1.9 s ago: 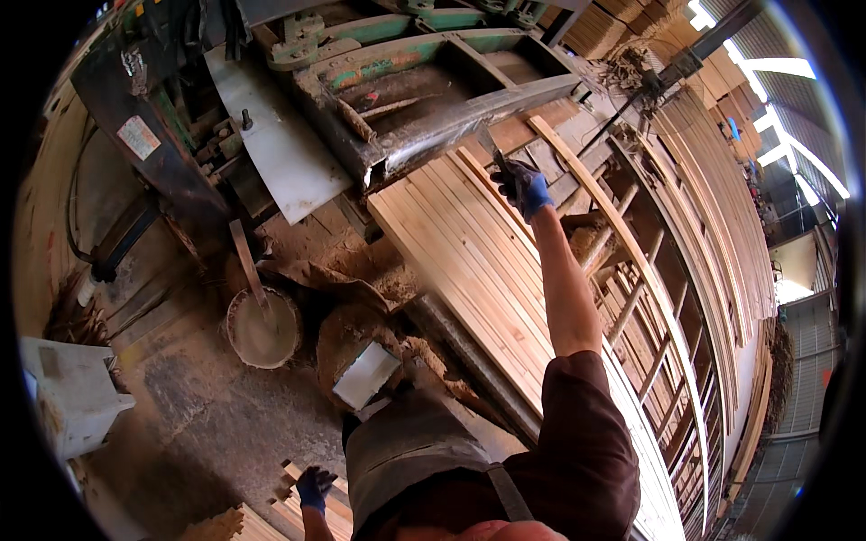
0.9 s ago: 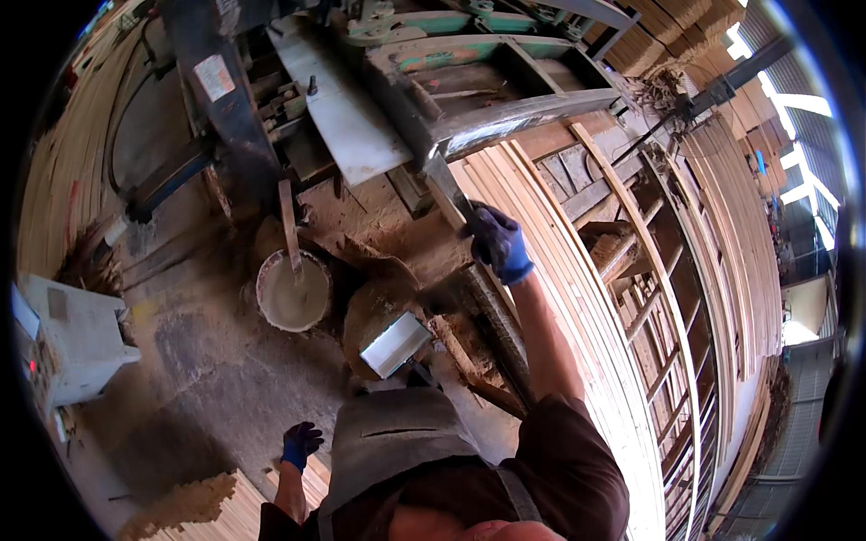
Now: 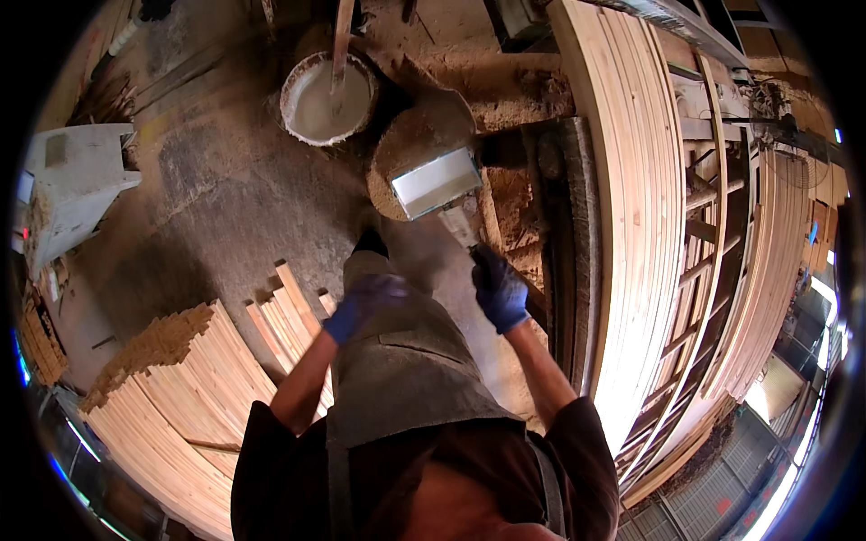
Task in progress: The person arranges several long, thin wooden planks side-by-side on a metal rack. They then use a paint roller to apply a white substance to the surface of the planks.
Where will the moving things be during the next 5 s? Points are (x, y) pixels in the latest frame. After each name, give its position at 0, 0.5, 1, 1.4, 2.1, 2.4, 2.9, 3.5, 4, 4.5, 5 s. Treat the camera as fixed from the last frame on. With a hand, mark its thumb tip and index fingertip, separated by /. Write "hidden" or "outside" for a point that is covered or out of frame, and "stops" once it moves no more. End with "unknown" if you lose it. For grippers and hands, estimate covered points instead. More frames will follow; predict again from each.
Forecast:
teal hopper glue roller: (436, 184) (436, 184) (438, 185) (658, 301) (703, 241) (685, 67) (698, 117) (685, 67) (684, 158) (680, 122) (640, 1)
metal putty scraper: (461, 229) (377, 144) (420, 135) stops
left hand: (388, 295)/(397, 284) (363, 176)/(364, 182) (376, 157)/(373, 151) (332, 246)/(336, 254) (440, 166)/(444, 174) (513, 80)/(525, 97) (580, 80)/(586, 77) (580, 70)/(587, 69) (541, 55)/(579, 67) (535, 38)/(573, 52) (535, 46)/(565, 65)
right hand: (473, 270)/(478, 247) (463, 227)/(476, 211) (443, 223)/(448, 213) (638, 340)/(639, 330) (687, 269)/(685, 266) (685, 98)/(677, 101) (698, 146)/(691, 152) (683, 101)/(678, 111) (678, 193)/(673, 196) (675, 153)/(669, 167) (645, 43)/(638, 56)

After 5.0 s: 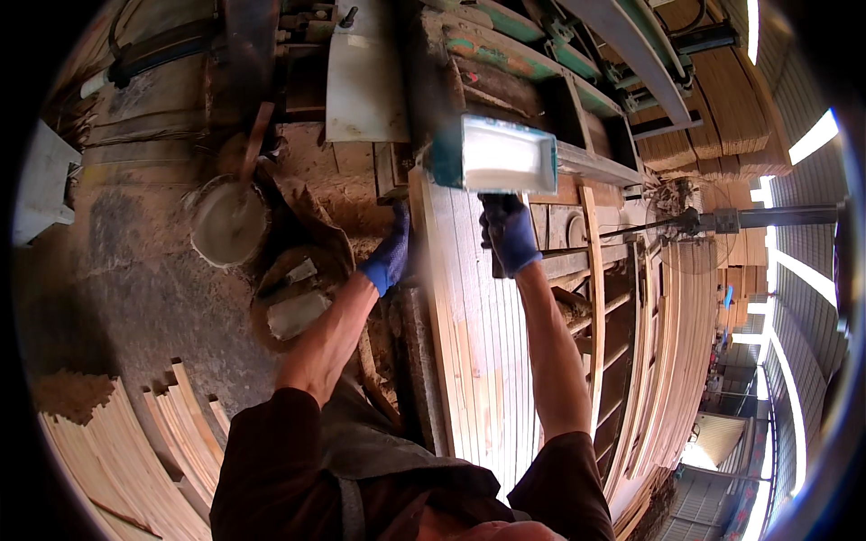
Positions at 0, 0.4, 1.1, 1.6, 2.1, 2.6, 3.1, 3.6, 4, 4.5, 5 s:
teal hopper glue roller: (495, 156) (496, 267) (504, 362) (476, 173) (497, 483) (508, 532) (546, 321) (542, 407) (541, 521) outside outside
left hand: (394, 206)/(427, 218) (387, 196)/(435, 212) (392, 191)/(434, 210) (382, 196)/(413, 211) (327, 263)/(343, 265) (276, 431)/(271, 438) (306, 439)/(308, 441) (299, 478)/(301, 477) outside outside outside
right hand: (489, 203)/(483, 216) (494, 302)/(491, 313) (494, 387)/(491, 385) (464, 228)/(462, 222) (491, 506)/(488, 500) outside (530, 351)/(529, 342) (541, 425)/(540, 417) (534, 531)/(532, 521) outside outside

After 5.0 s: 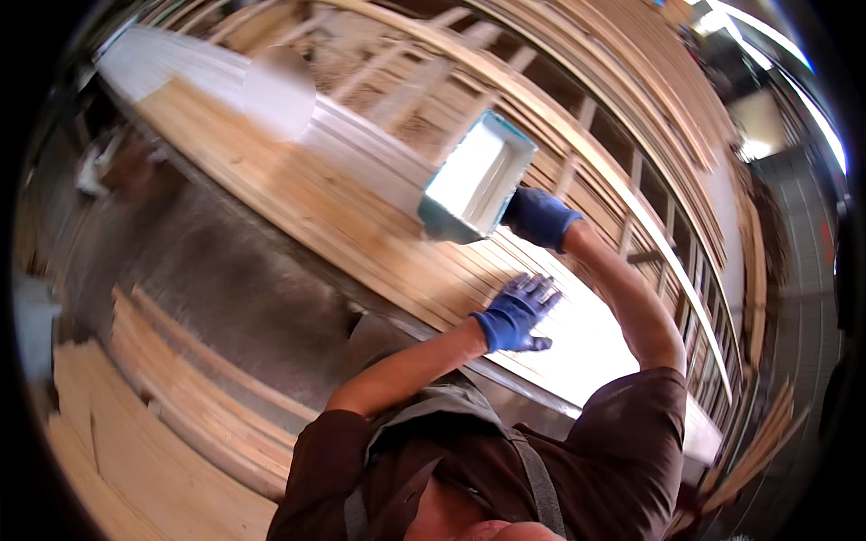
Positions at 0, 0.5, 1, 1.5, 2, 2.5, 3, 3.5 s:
teal hopper glue roller: (478, 177) (526, 230) (649, 334) (662, 357) (668, 362) (694, 380) (710, 402) (708, 406)
left hand: (551, 341)/(558, 291) (592, 361)/(596, 326) (660, 405)/(668, 381) (671, 405)/(678, 385) (680, 413)/(684, 397) (695, 417)/(699, 402) (708, 453)/(707, 448) (706, 455)/(707, 451)
right hand: (498, 212)/(478, 195) (536, 270)/(525, 260) (662, 343)/(656, 339) (668, 347)/(661, 346) (671, 359)/(668, 355) (694, 387)/(692, 383) (711, 410)/(709, 408) (708, 409)/(706, 409)

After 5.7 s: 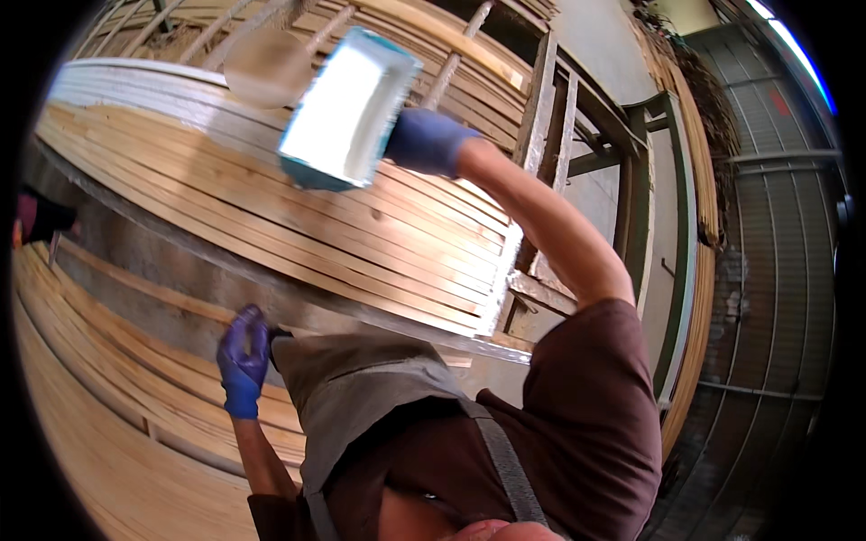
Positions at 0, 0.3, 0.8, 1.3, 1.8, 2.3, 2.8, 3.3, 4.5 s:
teal hopper glue roller: (348, 111) (542, 216) (506, 202) (201, 103) (515, 194) (508, 199) (454, 159) (544, 289) (423, 230)
left hand: (259, 324)/(254, 311) (311, 301)/(286, 279) (338, 296)/(287, 259) (344, 299)/(290, 261) (327, 291)/(279, 256) (355, 296)/(323, 254) (344, 288)/(318, 246) (334, 288)/(313, 248) (288, 371)/(285, 364)
right hand: (384, 147)/(385, 141) (556, 246)/(554, 237) (517, 231)/(511, 216) (242, 112)/(257, 110) (535, 220)/(528, 204) (528, 231)/(521, 217) (478, 196)/(469, 183) (560, 317)/(554, 305) (460, 260)/(453, 252)

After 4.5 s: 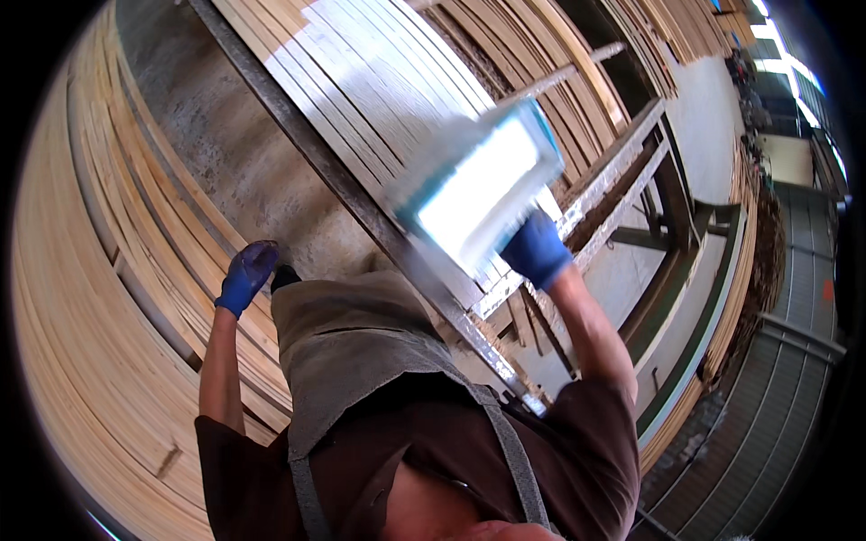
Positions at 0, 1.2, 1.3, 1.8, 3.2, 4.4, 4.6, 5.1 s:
teal hopper glue roller: (476, 187) (502, 242) (492, 206) outside outside outside hidden hidden
left hand: (275, 257)/(276, 251) (204, 241)/(209, 245) (200, 261)/(205, 263) (161, 206)/(167, 210) (132, 69)/(136, 74) (113, 92)/(116, 97) (116, 55)/(120, 58) unknown
right hand: (495, 232)/(492, 222) (495, 277)/(499, 258) (482, 249)/(490, 239) outside outside outside unknown

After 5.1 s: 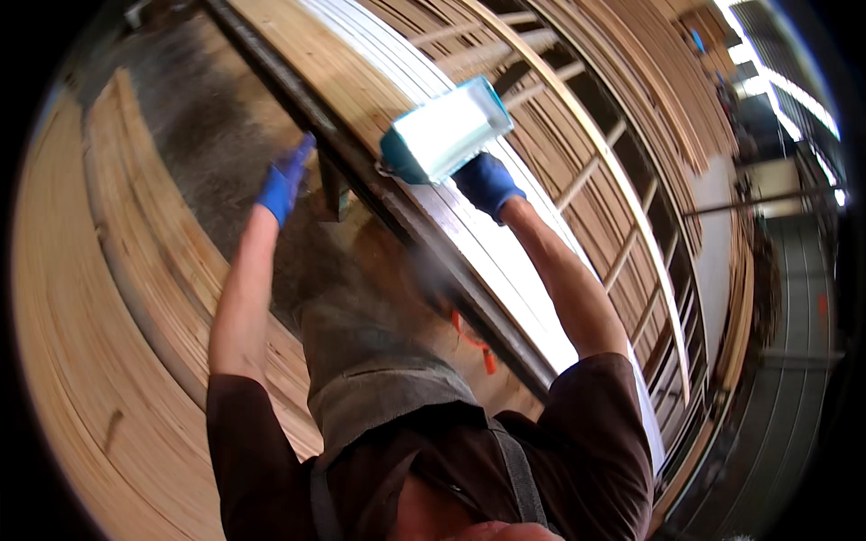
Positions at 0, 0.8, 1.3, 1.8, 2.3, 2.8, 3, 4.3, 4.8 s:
teal hopper glue roller: (444, 131) (581, 399) (439, 159) (388, 87) outside outside outside (336, 115) (431, 183)
left hand: (310, 139)/(318, 148) (321, 79)/(312, 91) (310, 73)/(299, 99) (259, 18)/(258, 33) (204, 2)/(210, 19) outside (172, 10)/(180, 15) (173, 63)/(175, 71) (161, 85)/(157, 101)
right hand: (458, 172)/(456, 171) (562, 411)/(567, 406) (446, 198)/(449, 196) (381, 102)/(386, 102) outside outside outside (306, 125)/(316, 137) (386, 181)/(379, 214)

